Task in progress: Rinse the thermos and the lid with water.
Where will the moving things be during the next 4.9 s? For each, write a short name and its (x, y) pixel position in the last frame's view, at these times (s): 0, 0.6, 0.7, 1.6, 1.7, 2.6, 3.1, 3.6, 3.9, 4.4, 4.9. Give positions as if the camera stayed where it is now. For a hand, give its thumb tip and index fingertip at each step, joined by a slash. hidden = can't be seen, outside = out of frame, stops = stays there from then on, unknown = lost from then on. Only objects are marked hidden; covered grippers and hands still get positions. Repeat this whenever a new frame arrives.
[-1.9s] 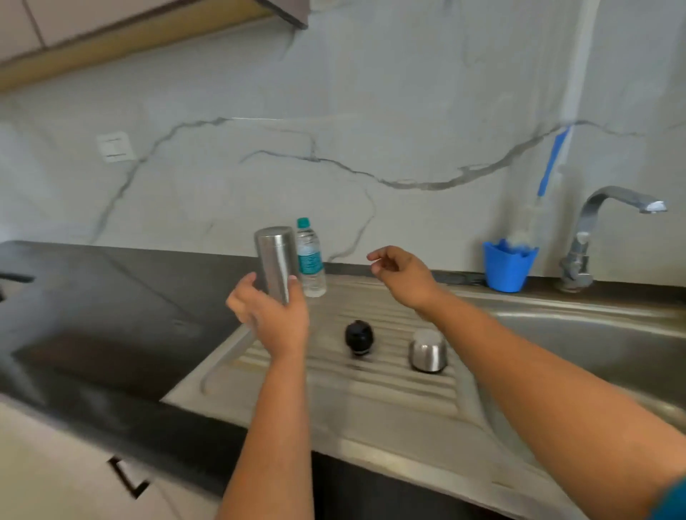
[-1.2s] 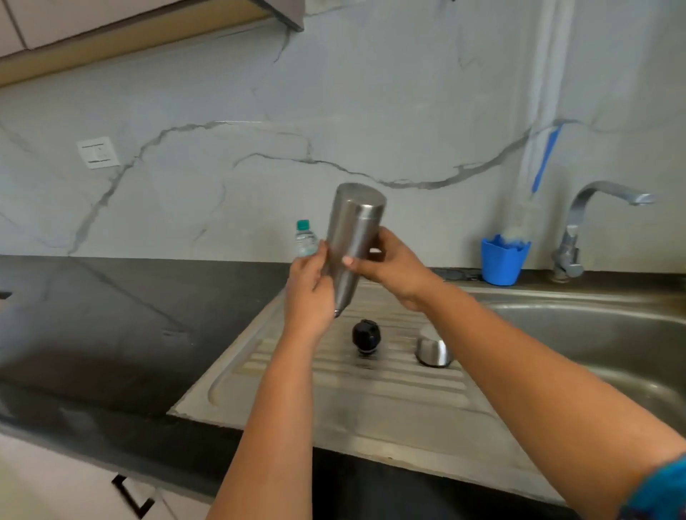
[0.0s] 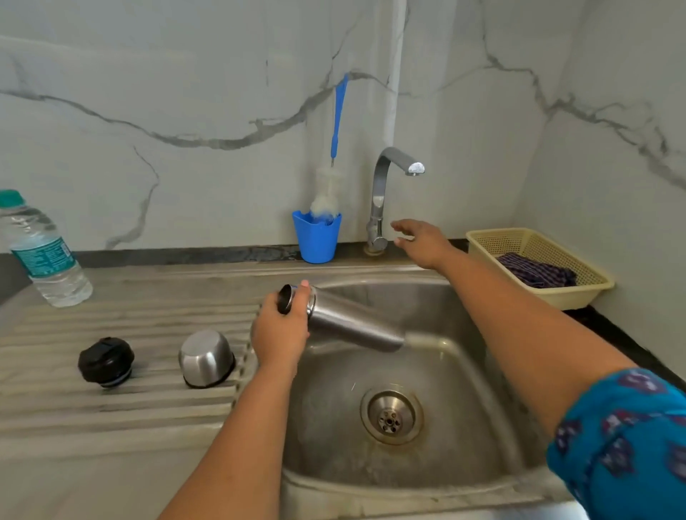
stainless steel thermos: (343, 319) (346, 322) (347, 322) (351, 323) (351, 322) (354, 322) (399, 290) (414, 285) (410, 290) (398, 286) (382, 275)
left hand: (306, 279)/(300, 296) (310, 284)/(304, 302) (310, 285)/(304, 300) (318, 286)/(312, 300) (317, 286)/(311, 300) (320, 290)/(314, 297) (339, 292)/(341, 301) (365, 283)/(365, 292) (357, 283)/(359, 289) (346, 280)/(345, 283) (345, 264)/(337, 275)
right hand: (397, 238)/(392, 228) (386, 231)/(375, 220) (384, 231)/(373, 220) (376, 223)/(370, 231) (376, 224)/(371, 231) (378, 223)/(371, 225) (443, 315)/(439, 261) (427, 305)/(420, 259) (373, 310)/(359, 269) (399, 307)/(394, 260) (392, 294)/(376, 252)

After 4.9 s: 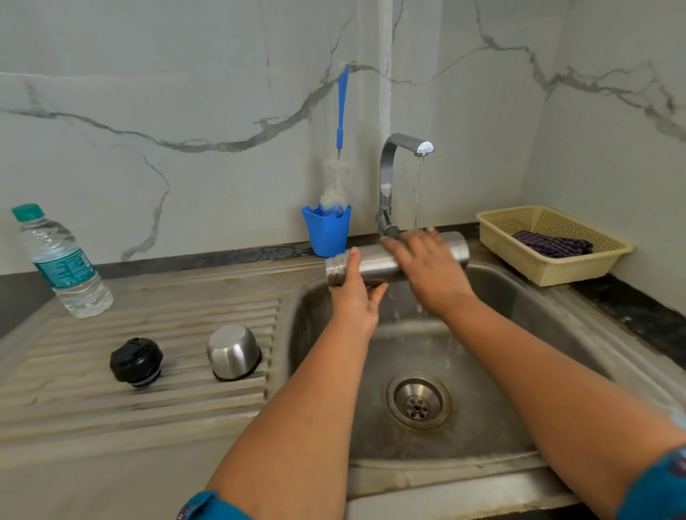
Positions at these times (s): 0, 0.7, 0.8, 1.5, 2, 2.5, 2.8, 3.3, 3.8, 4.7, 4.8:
stainless steel thermos: (399, 258) (403, 271) (404, 264) (408, 266) (408, 264) (394, 267) (416, 276) (387, 273) (374, 275) (437, 306) (439, 296)
left hand: (361, 251)/(352, 265) (375, 258)/(353, 263) (379, 259)/(359, 274) (370, 257)/(357, 259) (377, 254)/(363, 274) (359, 258)/(342, 265) (385, 266)/(367, 266) (343, 271)/(342, 286) (336, 289)/(355, 303) (426, 243)/(420, 254) (429, 240)/(417, 251)
right hand: (409, 278)/(390, 238) (426, 295)/(423, 249) (432, 286)/(426, 244) (413, 290)/(404, 245) (438, 285)/(432, 243) (429, 287)/(422, 239) (387, 296)/(371, 246) (426, 260)/(438, 241) (408, 243)/(414, 231) (434, 348)/(441, 319) (435, 338)/(449, 304)

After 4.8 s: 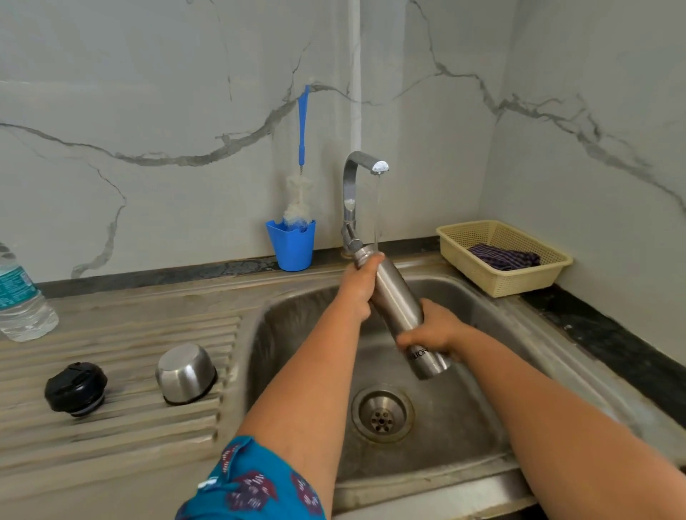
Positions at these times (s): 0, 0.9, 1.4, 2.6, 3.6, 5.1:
stainless steel thermos: (400, 309) (407, 313) (381, 305) (402, 303) (404, 343) (408, 296)
left hand: (389, 254)/(379, 265) (382, 250)/(377, 258) (380, 285)/(354, 261) (344, 281)/(352, 288) (389, 311)/(390, 318) (358, 288)/(356, 293)
right hand: (396, 350)/(411, 316) (402, 352)/(411, 312) (363, 325)/(389, 289) (380, 323)/(413, 276) (382, 333)/(395, 329) (408, 278)/(410, 286)

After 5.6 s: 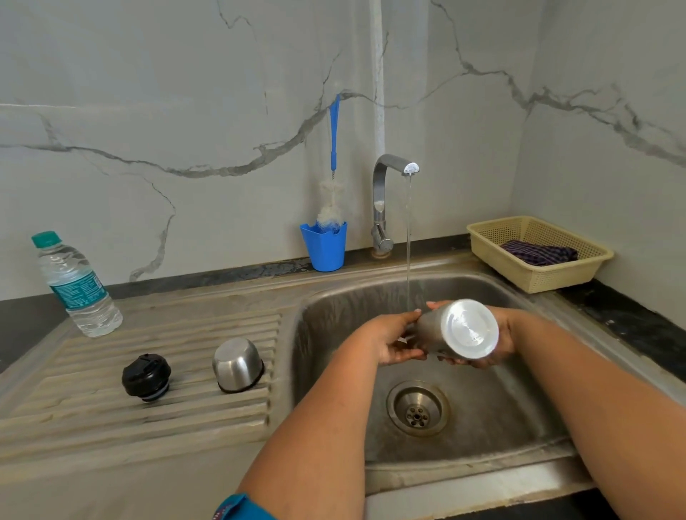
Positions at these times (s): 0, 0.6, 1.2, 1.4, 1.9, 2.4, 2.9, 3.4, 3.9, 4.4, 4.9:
stainless steel thermos: (449, 330) (442, 318) (415, 273) (392, 281) (374, 298) (372, 289) (366, 293) (380, 293) (417, 315) (439, 322) (432, 301)
left hand: (423, 313)/(419, 330) (427, 258)/(426, 267) (363, 266)/(366, 282) (341, 282)/(349, 298) (323, 308)/(335, 321) (323, 307)/(341, 319) (330, 326)/(347, 334) (342, 322)/(364, 333) (391, 293)/(383, 291) (410, 283)/(402, 273) (391, 286)/(391, 292)
right hand: (430, 328)/(422, 327) (420, 313)/(435, 278) (413, 293)/(401, 249) (424, 288)/(429, 239) (408, 273)/(420, 255) (409, 250)/(415, 246) (395, 252)/(398, 238) (395, 254)/(405, 238) (418, 339)/(420, 288) (414, 310)/(427, 284) (423, 279)/(443, 273)

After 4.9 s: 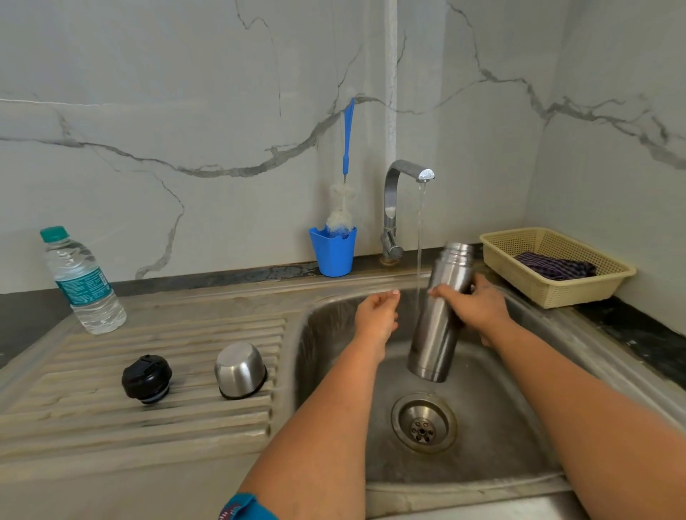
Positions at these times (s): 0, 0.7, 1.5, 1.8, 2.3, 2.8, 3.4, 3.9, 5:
stainless steel thermos: (443, 312) (424, 313) (367, 287) (379, 267) (277, 253) outside (3, 333) outside (19, 366)
black thermos stopper lid: (147, 378) (147, 378) (147, 378) (147, 378) (147, 378) (147, 378) (147, 378) hidden (316, 322)
left hand: (400, 295)/(400, 300) (403, 311)/(405, 321) (339, 273)/(357, 292) (377, 299)/(357, 270) (279, 287)/(248, 241) outside outside outside (243, 327)/(244, 323)
right hand: (434, 289)/(454, 283) (423, 308)/(415, 341) (377, 326)/(379, 293) (376, 312)/(385, 281) (262, 304)/(293, 285) outside/(19, 322) outside/(51, 334) outside/(43, 342) (315, 321)/(320, 303)

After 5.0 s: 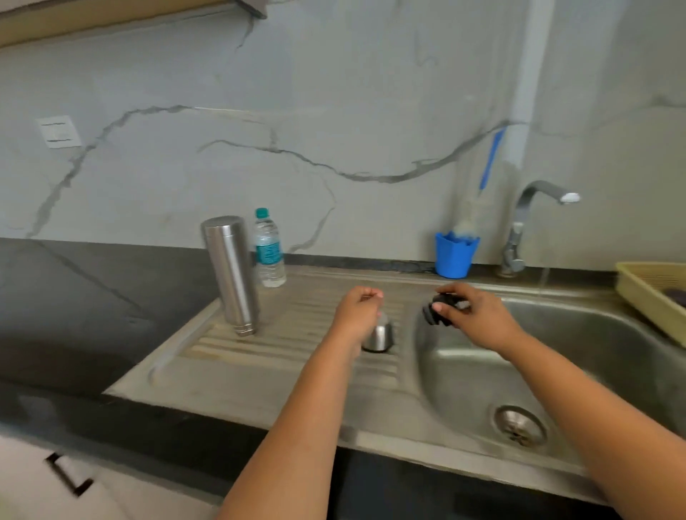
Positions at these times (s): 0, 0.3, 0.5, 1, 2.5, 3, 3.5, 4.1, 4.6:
black thermos stopper lid: (443, 309) (554, 313) (547, 304) (533, 297) (531, 296) (537, 301) (545, 296) (538, 297) (538, 295)
left hand: (388, 299)/(392, 296) (534, 306)/(537, 311) (537, 303)/(524, 301) (529, 295)/(525, 296) (521, 295)/(532, 299) (528, 291)/(541, 293) (534, 288)/(537, 289) (523, 297)/(532, 287) (525, 291)/(533, 292)
right hand: (447, 306)/(450, 293) (565, 304)/(563, 302) (562, 295)/(558, 292) (544, 291)/(539, 286) (535, 297)/(541, 281) (547, 290)/(542, 280) (556, 285)/(549, 280) (540, 297)/(544, 283) (537, 293)/(545, 279)

